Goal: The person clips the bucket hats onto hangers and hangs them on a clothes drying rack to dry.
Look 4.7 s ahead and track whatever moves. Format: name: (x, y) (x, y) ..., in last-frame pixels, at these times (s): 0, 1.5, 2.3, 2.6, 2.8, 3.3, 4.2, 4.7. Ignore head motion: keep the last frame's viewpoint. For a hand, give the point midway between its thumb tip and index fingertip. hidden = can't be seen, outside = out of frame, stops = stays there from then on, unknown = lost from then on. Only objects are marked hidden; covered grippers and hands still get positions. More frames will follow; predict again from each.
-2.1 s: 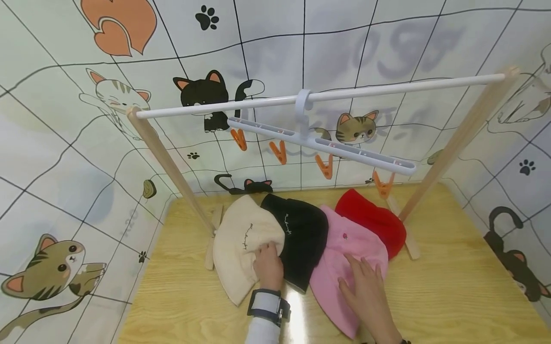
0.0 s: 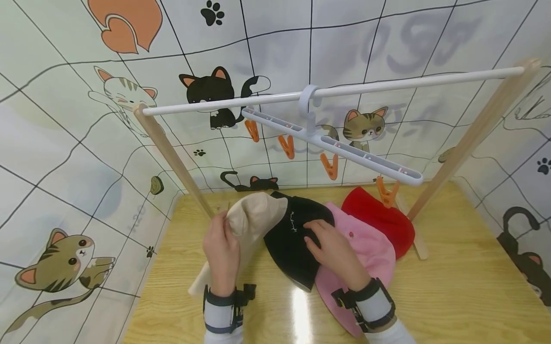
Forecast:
cream bucket hat: (245, 229) (235, 231) (236, 235) (235, 235) (235, 235) (234, 233) (235, 225) (238, 218)
left hand: (231, 217) (220, 212) (222, 216) (222, 217) (222, 216) (220, 215) (223, 205) (224, 197)
right hand: (308, 234) (259, 160) (256, 134) (252, 128) (250, 129) (242, 133) (230, 146) (229, 153)

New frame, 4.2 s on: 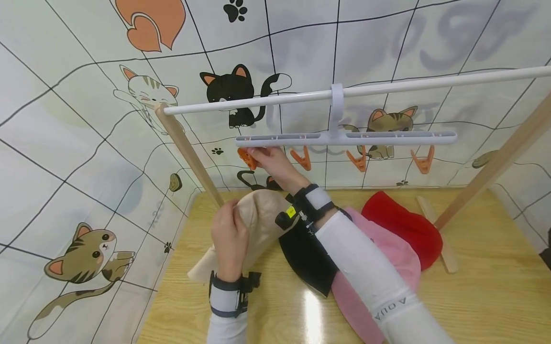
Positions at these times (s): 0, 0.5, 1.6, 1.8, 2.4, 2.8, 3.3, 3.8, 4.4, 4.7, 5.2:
cream bucket hat: (252, 226) (255, 219) (254, 217) (251, 218) (243, 214) (239, 216) (232, 220) (227, 223) (228, 227) (232, 226) (242, 224)
pale blue hanger with orange clips: (336, 140) (335, 141) (331, 144) (329, 143) (284, 129) stops
left hand: (241, 206) (242, 198) (236, 194) (233, 194) (222, 196) (215, 197) (209, 199) (199, 204) (202, 213) (207, 215) (217, 216)
right hand: (249, 146) (247, 153) (249, 158) (244, 159) (254, 175) (265, 187) (281, 203) (298, 213) (323, 215) (335, 217) (341, 227)

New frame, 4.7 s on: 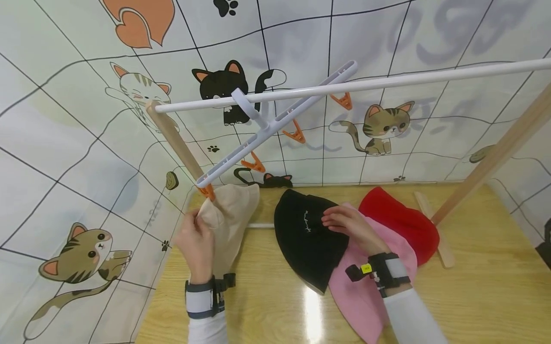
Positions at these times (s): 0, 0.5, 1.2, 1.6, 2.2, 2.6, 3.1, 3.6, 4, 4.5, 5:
cream bucket hat: (225, 226) (235, 224) (247, 231) stops
black bucket hat: (310, 238) (310, 238) (310, 238) (310, 238) (310, 238) (310, 238) (316, 234) (313, 237) (312, 236) (304, 236) (299, 228)
left hand: (202, 214) (212, 215) (220, 217) (275, 225) (329, 233) (340, 232) (348, 232) (348, 240) (343, 238) (333, 241) (320, 236)
right hand: (332, 215) (338, 225) (344, 230) (351, 231) (368, 236) (376, 242) (377, 245) stops

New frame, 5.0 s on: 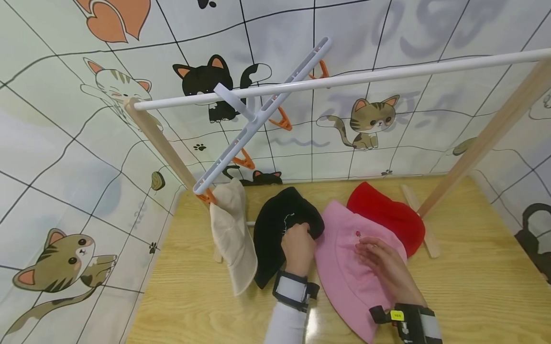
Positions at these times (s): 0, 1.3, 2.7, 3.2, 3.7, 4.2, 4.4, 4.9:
black bucket hat: (282, 228) (282, 214) (272, 217) (268, 222) (268, 224) (267, 222) (265, 221) (262, 219)
pale blue hanger with orange clips: (257, 121) (257, 121) (257, 121) (257, 121) (257, 121) (259, 125) (262, 126) (264, 131)
left hand: (310, 232) (277, 210) (268, 209) (264, 212) (260, 212) (257, 212) (254, 211) (249, 208)
right hand: (369, 240) (363, 234) (305, 176) (281, 167) (254, 153) (242, 153) (244, 154) (246, 157)

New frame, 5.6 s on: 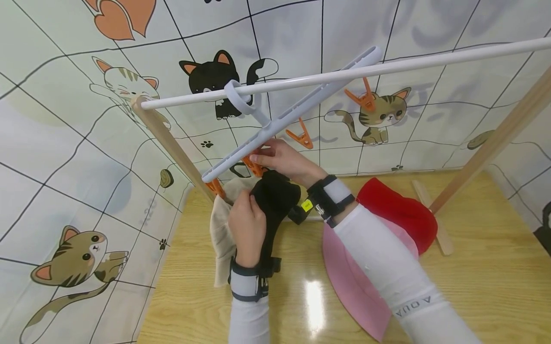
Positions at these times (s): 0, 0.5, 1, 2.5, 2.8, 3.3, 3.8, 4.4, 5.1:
pink bucket hat: (358, 269) (358, 269) (358, 269) (358, 269) (358, 269) (358, 269) (358, 269) (376, 261) (358, 260)
left hand: (257, 195) (258, 184) (253, 178) (264, 185) (292, 202) (324, 227) (354, 240) (403, 257) (411, 275)
right hand: (253, 154) (255, 154) (255, 153) (312, 210) (326, 211) (351, 207) (383, 215) (417, 235) (423, 245)

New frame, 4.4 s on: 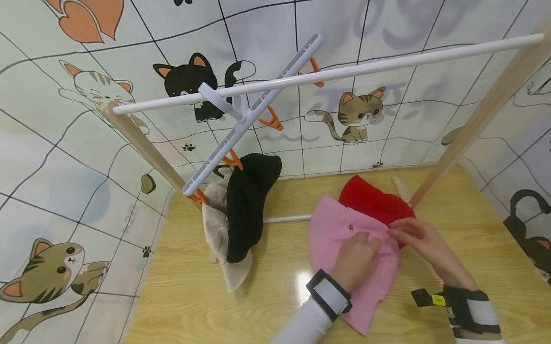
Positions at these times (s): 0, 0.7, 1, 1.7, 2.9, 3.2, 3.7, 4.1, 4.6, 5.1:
pink bucket hat: (352, 258) (336, 258) (325, 260) (304, 258) (285, 276) (286, 272) (289, 273) (289, 276) (296, 276) (311, 280)
left hand: (383, 251) (391, 268) (372, 264) (346, 252) (285, 250) (287, 248) (286, 242) (288, 240) (290, 242) (300, 244)
right hand: (396, 230) (402, 238) (403, 239) (399, 241) (393, 243) (392, 243) (384, 232) (369, 208) (341, 177) (310, 147)

